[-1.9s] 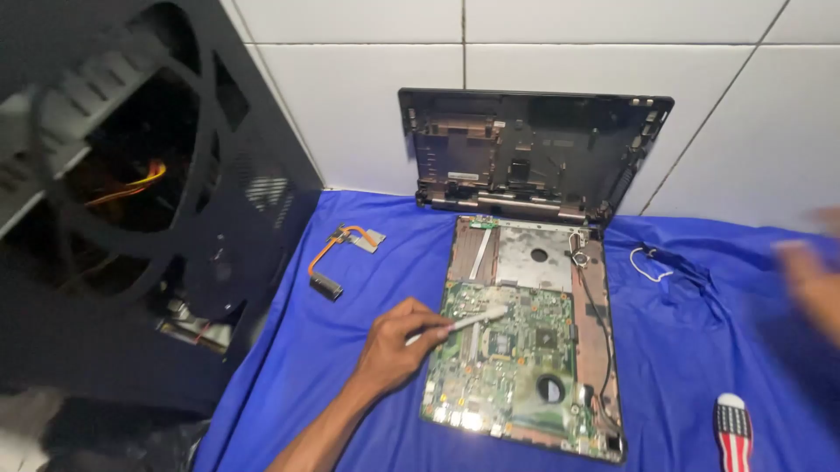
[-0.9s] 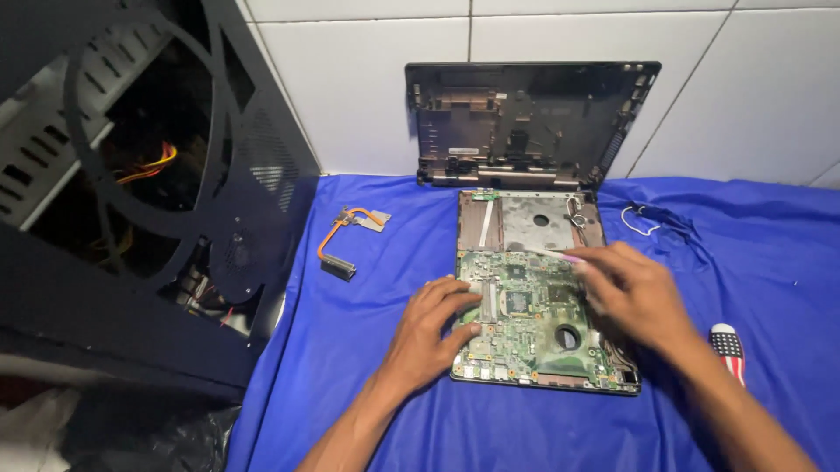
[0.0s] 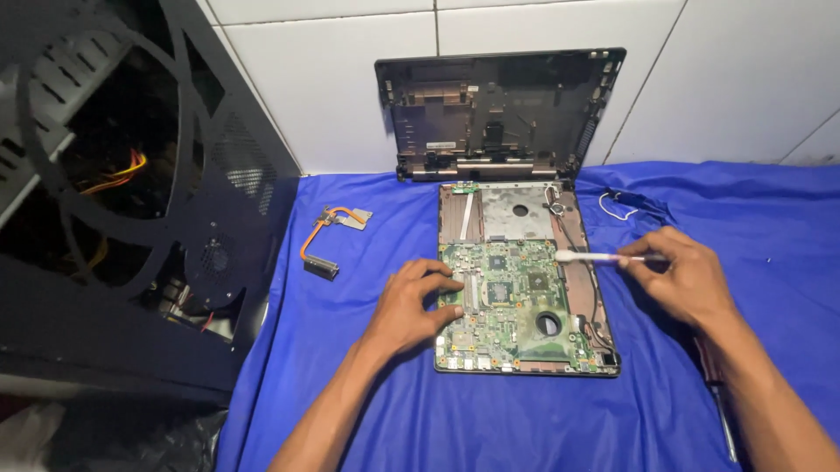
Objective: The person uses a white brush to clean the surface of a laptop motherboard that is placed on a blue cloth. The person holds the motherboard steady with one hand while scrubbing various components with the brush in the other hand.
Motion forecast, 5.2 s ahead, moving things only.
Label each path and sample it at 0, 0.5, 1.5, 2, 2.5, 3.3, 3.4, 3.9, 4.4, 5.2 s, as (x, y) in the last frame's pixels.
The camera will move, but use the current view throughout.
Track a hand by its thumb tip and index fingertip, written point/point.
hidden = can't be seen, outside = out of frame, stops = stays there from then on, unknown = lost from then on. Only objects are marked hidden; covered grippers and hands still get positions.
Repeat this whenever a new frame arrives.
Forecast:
white toothbrush: (608, 257) (604, 271) (572, 263) (563, 269) (542, 283) (513, 340) (525, 326) (498, 347) (476, 353) (485, 324)
left hand: (462, 312)/(461, 290) (453, 307)/(460, 290) (452, 306)/(459, 289) (453, 307)/(461, 291) (453, 307)/(461, 290) (452, 307)/(459, 290) (451, 307)/(458, 290) (449, 307)/(458, 288) (449, 306)/(457, 288) (439, 310)/(445, 283)
right hand: (624, 266)/(622, 257) (618, 269)/(623, 265) (585, 271)/(587, 266) (582, 279)/(580, 272) (560, 291)/(557, 290) (522, 331)/(535, 331) (527, 327)/(541, 327) (505, 342)/(521, 336) (482, 351)/(503, 347) (495, 326)/(509, 323)

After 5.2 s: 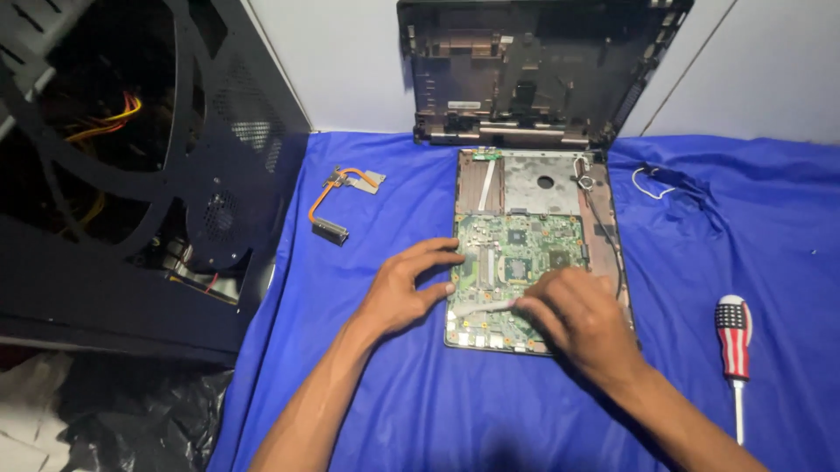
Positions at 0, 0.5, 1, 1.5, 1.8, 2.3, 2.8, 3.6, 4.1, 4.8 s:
white toothbrush: (504, 305) (502, 300) (542, 301) (559, 303) (554, 318) (570, 312) (569, 283) (555, 273) (579, 257) (610, 246)
right hand: (515, 309)/(531, 306) (520, 297)/(526, 297) (569, 298)/(568, 296) (570, 292)/(591, 299) (565, 294)/(588, 303) (571, 291)/(600, 298) (577, 281)/(599, 280) (580, 273)/(589, 271) (613, 263)/(606, 253) (655, 253)/(639, 242)

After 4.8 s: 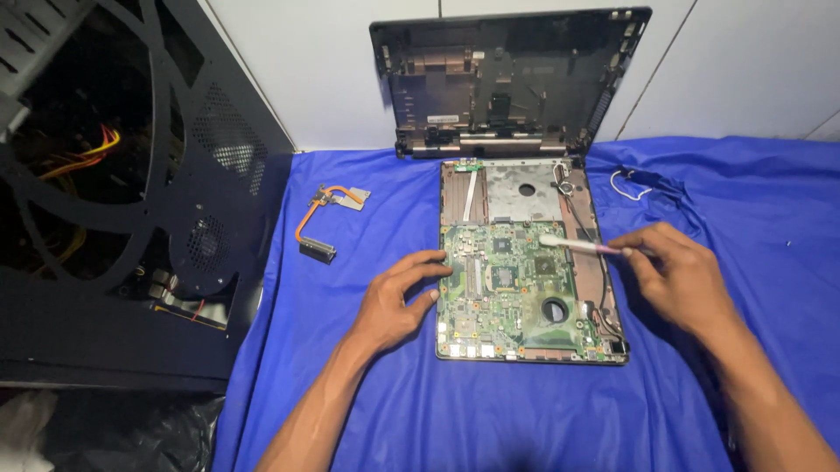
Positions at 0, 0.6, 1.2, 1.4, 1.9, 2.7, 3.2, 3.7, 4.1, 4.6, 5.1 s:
white toothbrush: (591, 246) (617, 250) (619, 256) (622, 249) (596, 239) (592, 232) (599, 253) (614, 261) (616, 270) (576, 272) (559, 266)
right hand: (634, 251)/(618, 241) (657, 254)/(641, 244) (648, 256)/(644, 249) (651, 253)/(646, 246) (629, 245)/(622, 236) (619, 247)/(609, 239) (637, 256)/(625, 250) (645, 268)/(630, 262) (647, 272)/(633, 266) (593, 271)/(602, 269) (578, 268)/(586, 268)

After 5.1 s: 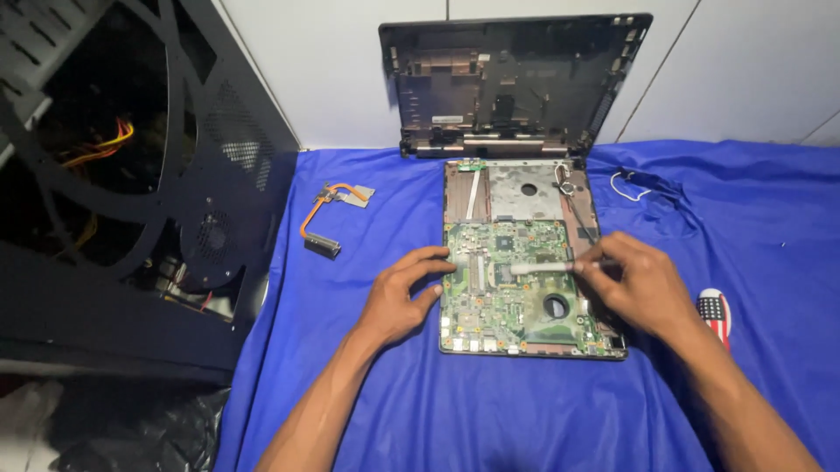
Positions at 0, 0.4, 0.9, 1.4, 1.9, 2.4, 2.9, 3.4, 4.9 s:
white toothbrush: (562, 266) (509, 271) (483, 262) (475, 266) (461, 271) (460, 279) (485, 265) (499, 262) (591, 243)
right hand: (580, 269)/(588, 269) (547, 315)/(524, 275) (494, 297)/(494, 268) (480, 301)/(480, 291) (463, 300)/(464, 296) (470, 306)/(467, 288) (490, 293)/(492, 289) (503, 289)/(503, 284) (621, 246)/(621, 239)

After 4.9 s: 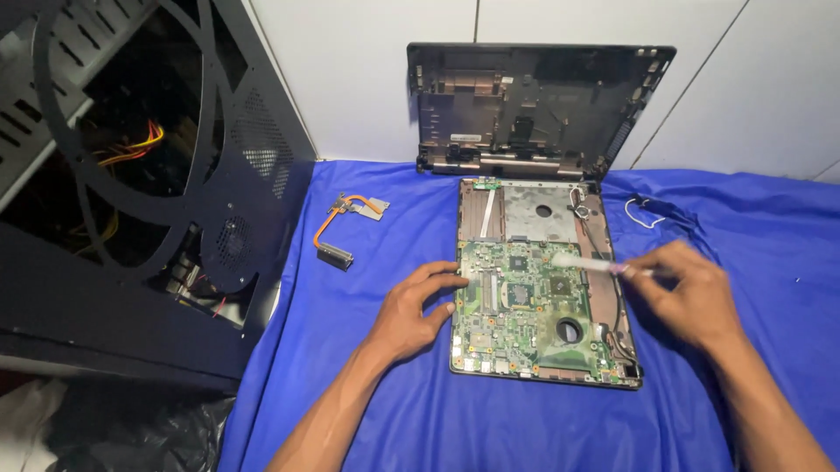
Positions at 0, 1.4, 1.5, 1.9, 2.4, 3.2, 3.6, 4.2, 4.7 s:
white toothbrush: (605, 266) (560, 309) (573, 305) (564, 323) (571, 324) (553, 342) (561, 327) (523, 340) (517, 337)
right hand: (636, 271)/(635, 264) (579, 301)/(600, 309) (590, 293)/(608, 304) (594, 299)/(608, 308) (586, 298)/(611, 310) (568, 306)/(592, 317) (574, 298)/(593, 311) (537, 308)/(560, 320) (528, 311)/(554, 315)

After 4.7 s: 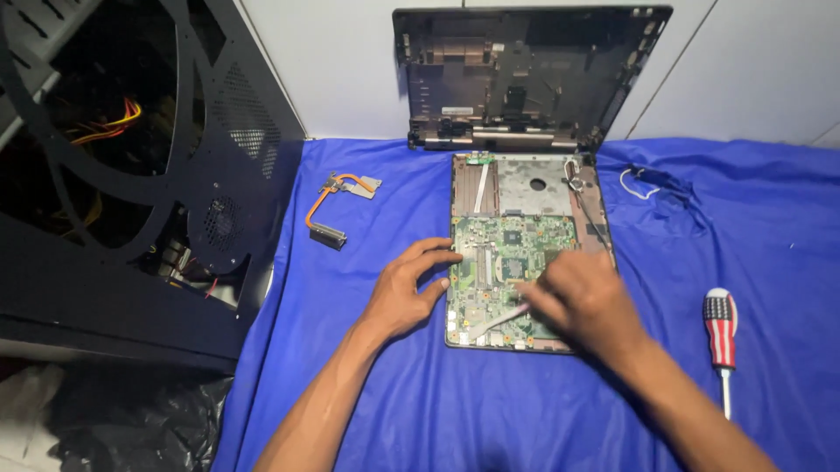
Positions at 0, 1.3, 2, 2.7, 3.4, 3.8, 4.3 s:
white toothbrush: (512, 313) (533, 287) (501, 261) (472, 268) (497, 248) (501, 272) (542, 257)
right hand: (522, 287)/(548, 290) (553, 275)/(567, 279) (530, 294)/(513, 265) (478, 299)/(480, 270) (497, 282)/(501, 260) (511, 302)/(513, 267) (562, 302)/(550, 261)

